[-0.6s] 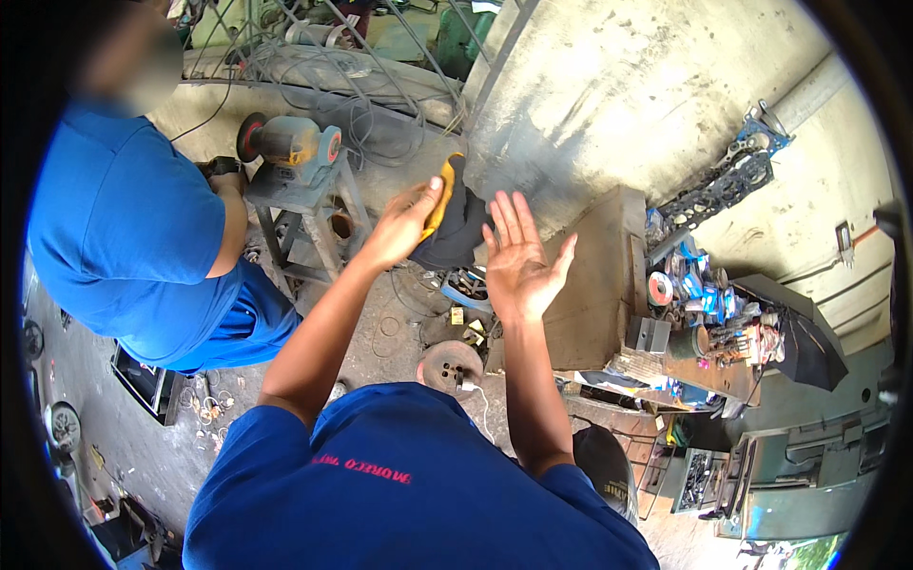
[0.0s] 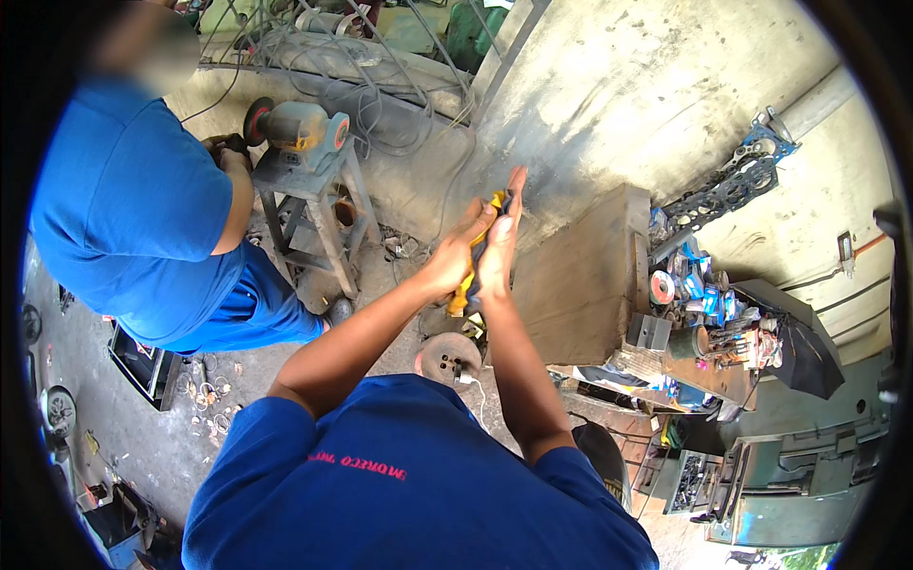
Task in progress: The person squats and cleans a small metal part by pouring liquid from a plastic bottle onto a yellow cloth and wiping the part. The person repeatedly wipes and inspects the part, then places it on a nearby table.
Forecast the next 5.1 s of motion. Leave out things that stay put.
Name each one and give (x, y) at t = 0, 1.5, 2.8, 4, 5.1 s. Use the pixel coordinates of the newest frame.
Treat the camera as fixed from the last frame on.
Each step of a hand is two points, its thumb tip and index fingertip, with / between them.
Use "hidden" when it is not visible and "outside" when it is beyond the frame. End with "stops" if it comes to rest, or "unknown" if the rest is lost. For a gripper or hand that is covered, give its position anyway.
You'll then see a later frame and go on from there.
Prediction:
yellow and black cloth: (478, 254) (514, 264) (519, 338) (483, 204) (444, 207)
left hand: (491, 213)/(488, 198) (560, 189)/(537, 190) (555, 292)/(537, 270) (505, 163)/(452, 124) (448, 181)/(439, 166)
right hand: (518, 221)/(534, 169) (566, 234)/(510, 186) (634, 254)/(527, 164) (670, 241)/(578, 130) (453, 199)/(446, 196)

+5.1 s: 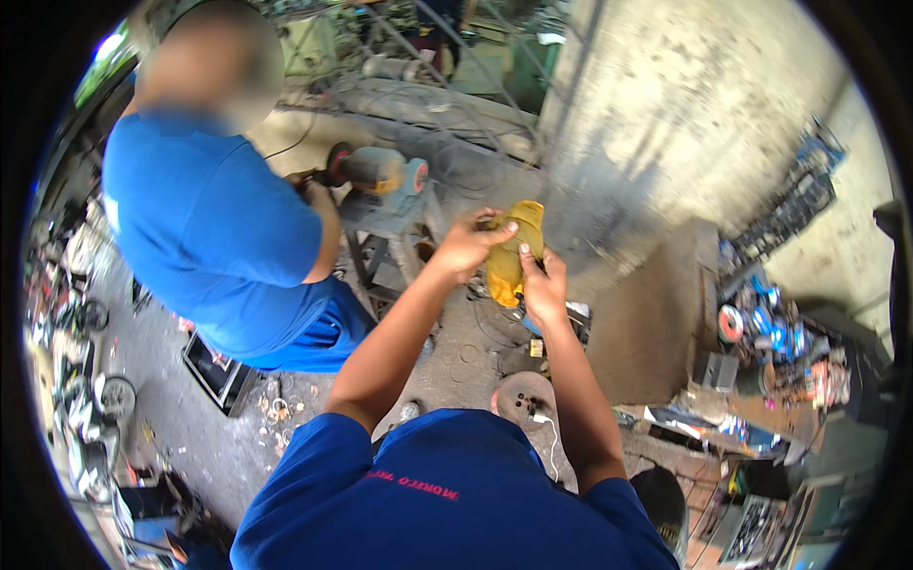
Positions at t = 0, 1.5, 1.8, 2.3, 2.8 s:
yellow and black cloth: (512, 254) (328, 420) (219, 395) (171, 235) (189, 188)
left hand: (515, 229)/(507, 214) (328, 424)/(319, 415) (220, 394)/(217, 398) (174, 238)/(169, 238) (185, 209)/(182, 210)
right hand: (521, 246)/(515, 243) (470, 351)/(473, 351) (450, 345)/(452, 345) (395, 395)/(400, 395) (383, 452)/(387, 447)

